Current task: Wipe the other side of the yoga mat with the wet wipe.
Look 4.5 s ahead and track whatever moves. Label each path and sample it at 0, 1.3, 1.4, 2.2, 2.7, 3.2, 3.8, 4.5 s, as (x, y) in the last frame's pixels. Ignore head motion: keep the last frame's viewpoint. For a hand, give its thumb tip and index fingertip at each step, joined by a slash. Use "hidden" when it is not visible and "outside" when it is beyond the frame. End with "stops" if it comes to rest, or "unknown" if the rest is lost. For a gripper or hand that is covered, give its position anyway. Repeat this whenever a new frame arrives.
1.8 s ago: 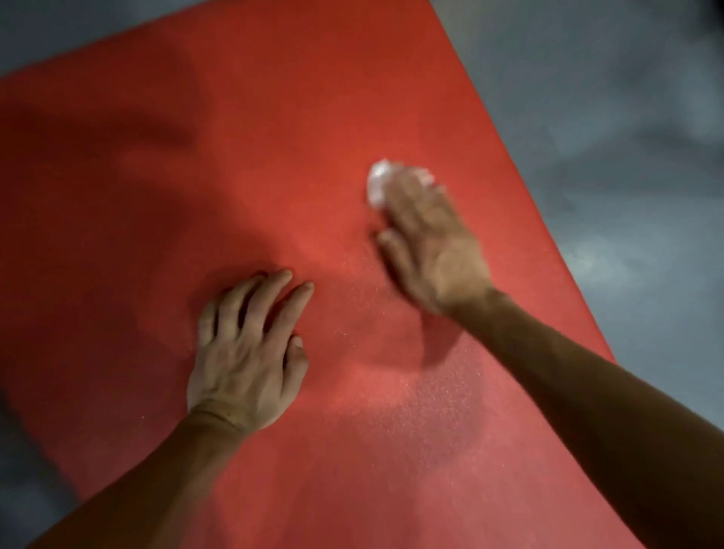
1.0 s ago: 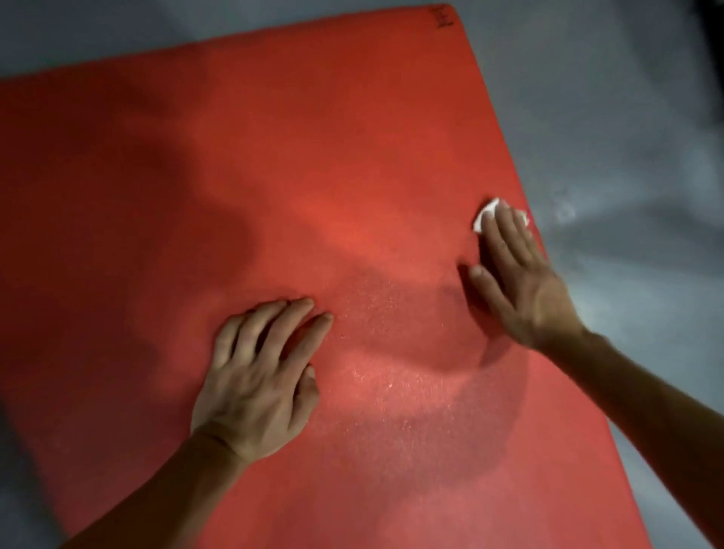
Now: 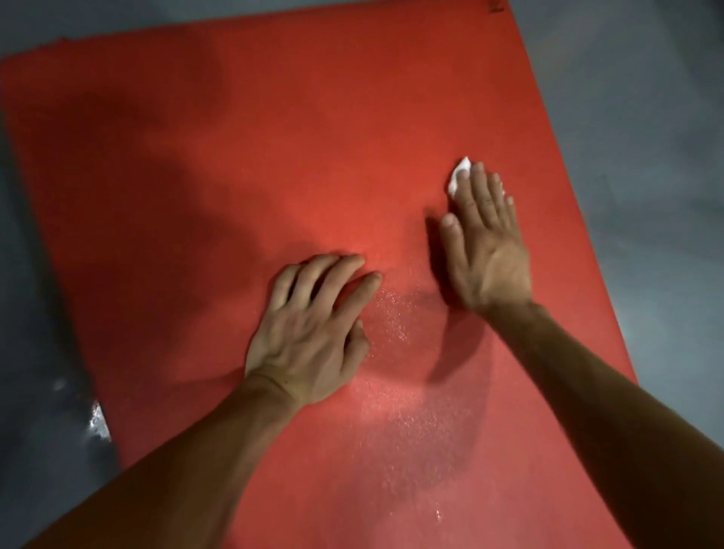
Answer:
white wet wipe: (469, 180) (378, 329) (223, 374) (158, 310) (91, 372) (127, 351) (182, 360) (257, 319)
left hand: (353, 322)/(364, 274) (66, 481)/(69, 414) (62, 487)/(68, 420) outside/(20, 435) outside/(16, 409) (149, 417)/(127, 341) (198, 384)/(202, 317) (292, 389)/(310, 318)
right hand: (451, 212)/(471, 169) (333, 361)/(380, 314) (195, 446)/(208, 373) (128, 377)/(155, 300) (85, 443)/(73, 371) (342, 321)/(363, 264) (346, 319)/(367, 258) (348, 319)/(368, 258)

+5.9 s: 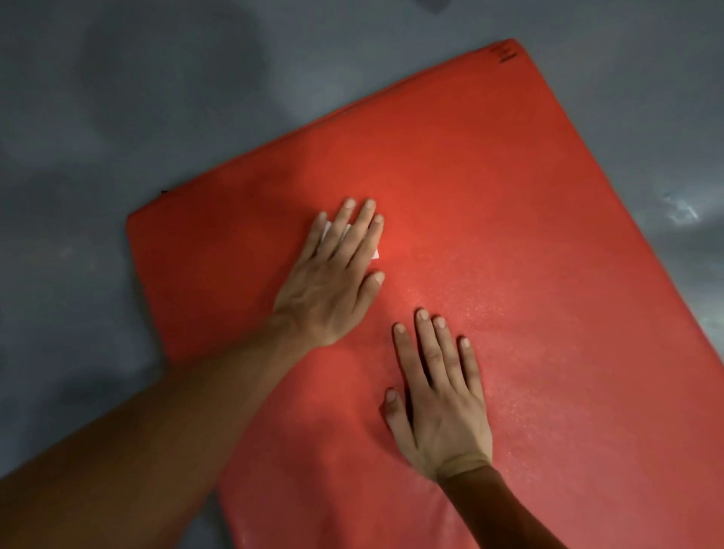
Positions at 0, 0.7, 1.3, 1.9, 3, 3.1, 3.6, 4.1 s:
white wet wipe: (351, 239) (352, 242) (353, 243) (433, 337) (485, 185) (504, 204) (550, 188) (576, 154)
left hand: (375, 269)/(371, 215) (373, 272)/(373, 216) (372, 275)/(374, 217) (439, 381)/(480, 343) (502, 222)/(518, 171) (523, 248)/(535, 194) (564, 229)/(592, 175) (592, 202)/(606, 152)
right hand: (394, 390)/(407, 327) (548, 306)/(582, 253) stops

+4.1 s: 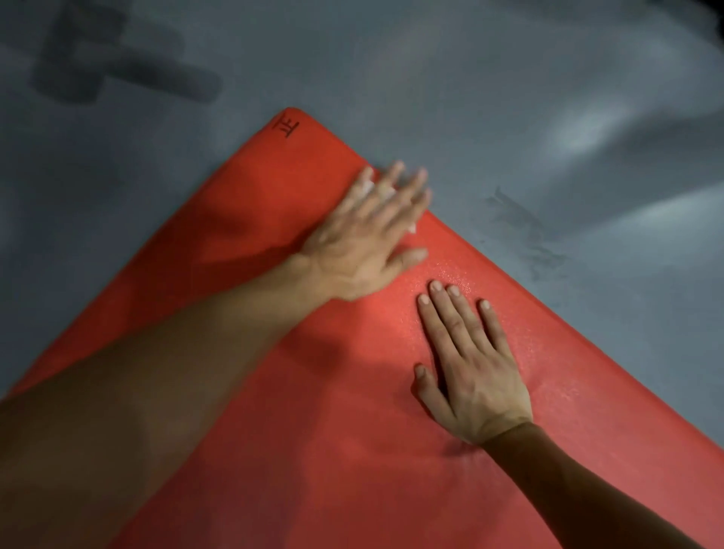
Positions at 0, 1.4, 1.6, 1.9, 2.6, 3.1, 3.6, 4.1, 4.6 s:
white wet wipe: (387, 204) (283, 105) (278, 116) (317, 140) (261, 155) (253, 153) (200, 199) (138, 260) outside
left hand: (417, 246)/(415, 188) (317, 127)/(304, 87) (284, 137)/(286, 104) (309, 180)/(340, 154) (275, 186)/(261, 141) (274, 176)/(253, 131) (220, 226)/(198, 188) (162, 277)/(138, 241) (19, 425)/(5, 390)

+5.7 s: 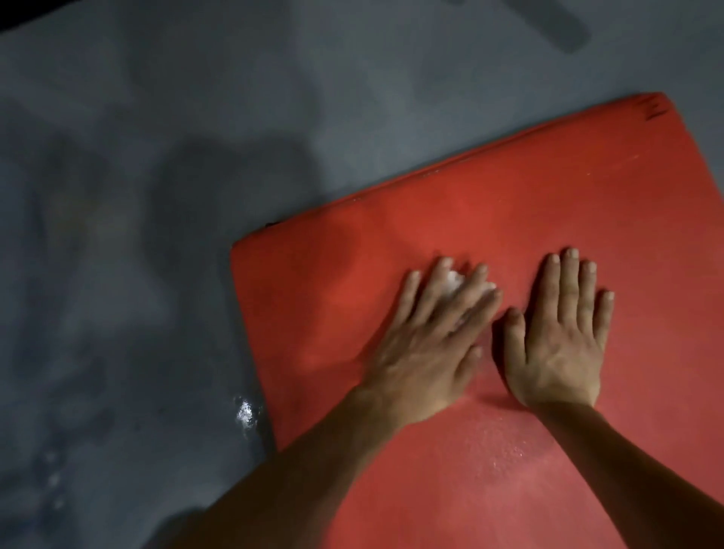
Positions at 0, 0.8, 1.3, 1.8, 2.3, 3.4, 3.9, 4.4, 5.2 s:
white wet wipe: (466, 292) (448, 277) (578, 153) (644, 178) (500, 258) (264, 274) (229, 240) (293, 212) (441, 154)
left hand: (474, 341)/(488, 287) (302, 340)/(257, 305) stops
right hand: (520, 312)/(563, 260) (470, 310)/(446, 269) (564, 196)/(573, 149) (612, 216)/(648, 171) (481, 323)/(493, 262) (274, 321)/(267, 271) (230, 259)/(242, 244) (316, 221)/(301, 212) (464, 165)/(441, 153)

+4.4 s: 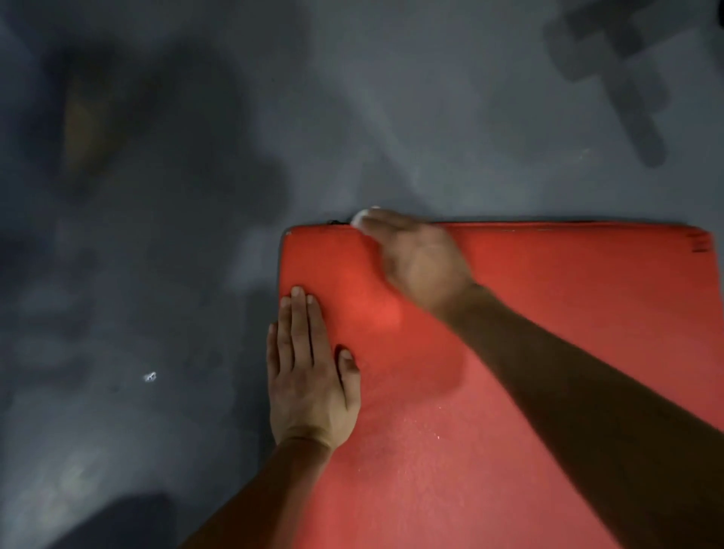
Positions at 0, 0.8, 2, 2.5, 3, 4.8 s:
white wet wipe: (365, 220) (531, 222) (706, 222) (722, 273) (647, 271) (264, 357)
left hand: (339, 352)/(303, 300) (339, 350)/(303, 299) (339, 352)/(304, 301) (337, 353)/(301, 300) (337, 350)/(301, 301) (228, 423)/(231, 372)
right hand: (391, 240)/(369, 220) (554, 242)/(528, 219) (691, 235)/(698, 242) (689, 289)/(692, 293) (647, 289)/(627, 271) (293, 393)/(274, 356)

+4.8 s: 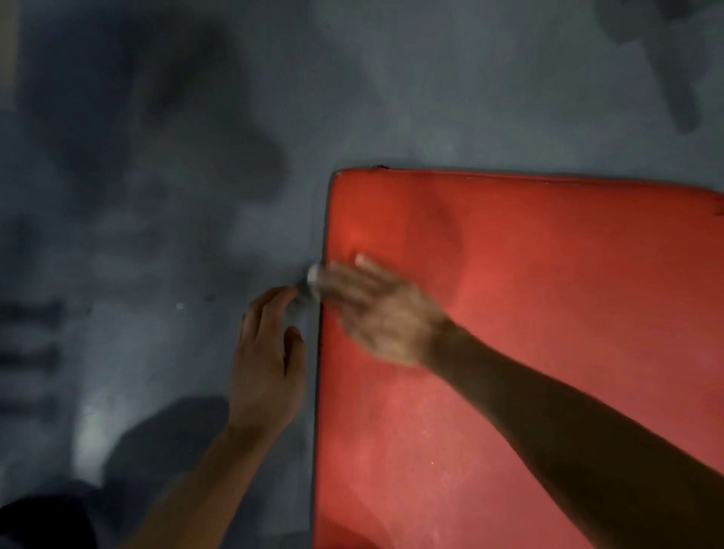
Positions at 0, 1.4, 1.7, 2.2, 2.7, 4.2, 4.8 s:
white wet wipe: (318, 281) (658, 244) (483, 266) (639, 278) outside (612, 384) (547, 310)
left hand: (288, 332)/(289, 291) (410, 260)/(409, 209) (409, 262)/(410, 209) (413, 263)/(411, 212) (411, 264)/(413, 211) (390, 270)/(400, 220) (301, 305)/(307, 261)
right hand: (343, 312)/(326, 282) (626, 276)/(653, 250) (490, 313)/(490, 268) (622, 319)/(638, 283) (678, 314)/(723, 311) (578, 421)/(609, 390) (496, 338)/(541, 309)

